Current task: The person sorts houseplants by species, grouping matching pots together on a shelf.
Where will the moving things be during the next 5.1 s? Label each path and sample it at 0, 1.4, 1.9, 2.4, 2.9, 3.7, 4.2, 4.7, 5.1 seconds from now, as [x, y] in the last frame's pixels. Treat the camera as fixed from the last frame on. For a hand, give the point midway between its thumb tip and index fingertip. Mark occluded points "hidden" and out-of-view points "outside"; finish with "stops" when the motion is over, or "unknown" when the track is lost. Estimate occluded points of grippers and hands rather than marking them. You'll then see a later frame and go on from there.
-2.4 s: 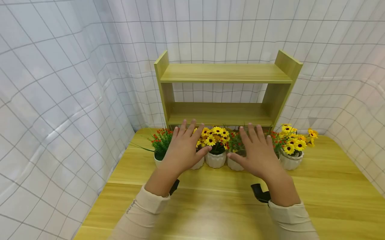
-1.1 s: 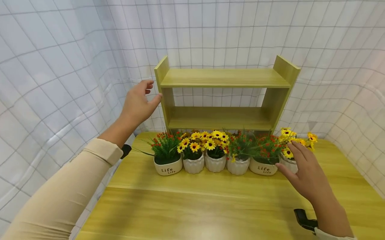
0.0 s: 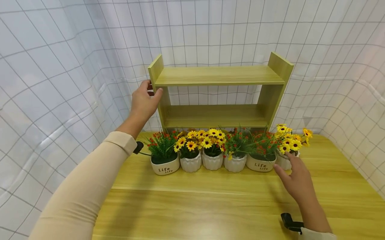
yellow sunflowers in white pot with twine: [289, 149] [289, 149] [289, 149] [289, 148] [289, 148] [289, 147] [295, 142] [304, 132] [306, 124]
right hand: [274, 158] [285, 158] [289, 157] [288, 155] [286, 153] [285, 152] [290, 147] [297, 140] [300, 132]

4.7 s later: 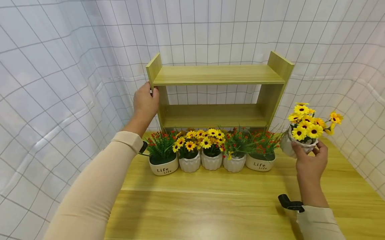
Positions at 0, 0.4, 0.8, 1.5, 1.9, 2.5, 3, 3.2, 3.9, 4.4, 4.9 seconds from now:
yellow sunflowers in white pot with twine: [304, 133] [307, 124] [309, 111] [308, 77] [303, 66] [290, 54] [282, 51] [277, 51] [267, 50] [263, 49] [261, 48]
left hand: [150, 88] [150, 89] [149, 90] [149, 90] [146, 78] [147, 72] [149, 75] stops
right hand: [297, 140] [299, 132] [302, 121] [300, 89] [294, 77] [282, 66] [273, 62] [268, 61] [262, 57] [258, 56] [255, 53]

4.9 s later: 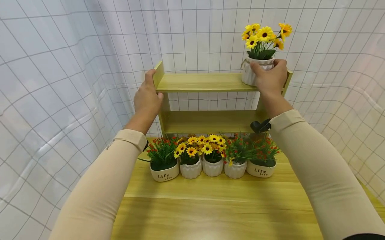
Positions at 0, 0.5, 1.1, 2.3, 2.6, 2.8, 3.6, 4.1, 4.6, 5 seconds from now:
right hand: [254, 61] [257, 60] [258, 78] [221, 148] [212, 160] [208, 164] [207, 167] [209, 165] [210, 161] [210, 159]

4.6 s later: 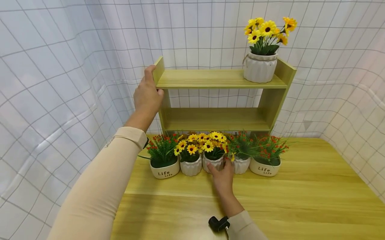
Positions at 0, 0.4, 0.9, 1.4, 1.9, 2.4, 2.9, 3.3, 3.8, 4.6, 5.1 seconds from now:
yellow sunflowers in white ribbed pot: [214, 153] [214, 152] [214, 152] [215, 152] [215, 153] [214, 156] [214, 156] [214, 155] [214, 155] [220, 145] [230, 123]
right hand: [211, 158] [210, 157] [210, 156] [211, 157] [212, 158] [211, 161] [209, 161] [210, 159] [208, 158] [213, 150] [221, 129]

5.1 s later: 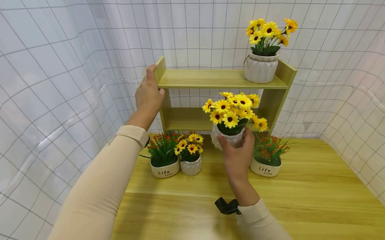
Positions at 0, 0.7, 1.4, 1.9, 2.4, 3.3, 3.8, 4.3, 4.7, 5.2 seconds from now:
yellow sunflowers in white ribbed pot: [232, 123] [246, 73] [234, 58] [231, 53] [227, 51] [224, 50] stops
right hand: [222, 128] [236, 84] [224, 68] [225, 63] [223, 60] [222, 59] [221, 89] [202, 142] [194, 157] [189, 161]

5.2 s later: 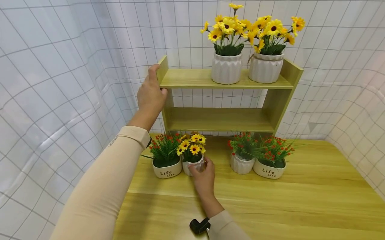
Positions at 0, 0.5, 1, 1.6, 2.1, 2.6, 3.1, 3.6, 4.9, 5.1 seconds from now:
yellow sunflowers in white ribbed pot: [192, 155] [192, 154] [192, 154] [192, 155] [194, 155] [197, 152] [203, 144] [213, 120] [203, 65] [200, 64]
right hand: [191, 160] [189, 159] [189, 159] [188, 160] [189, 159] [192, 157] [199, 150] [210, 129] [202, 77] [197, 73]

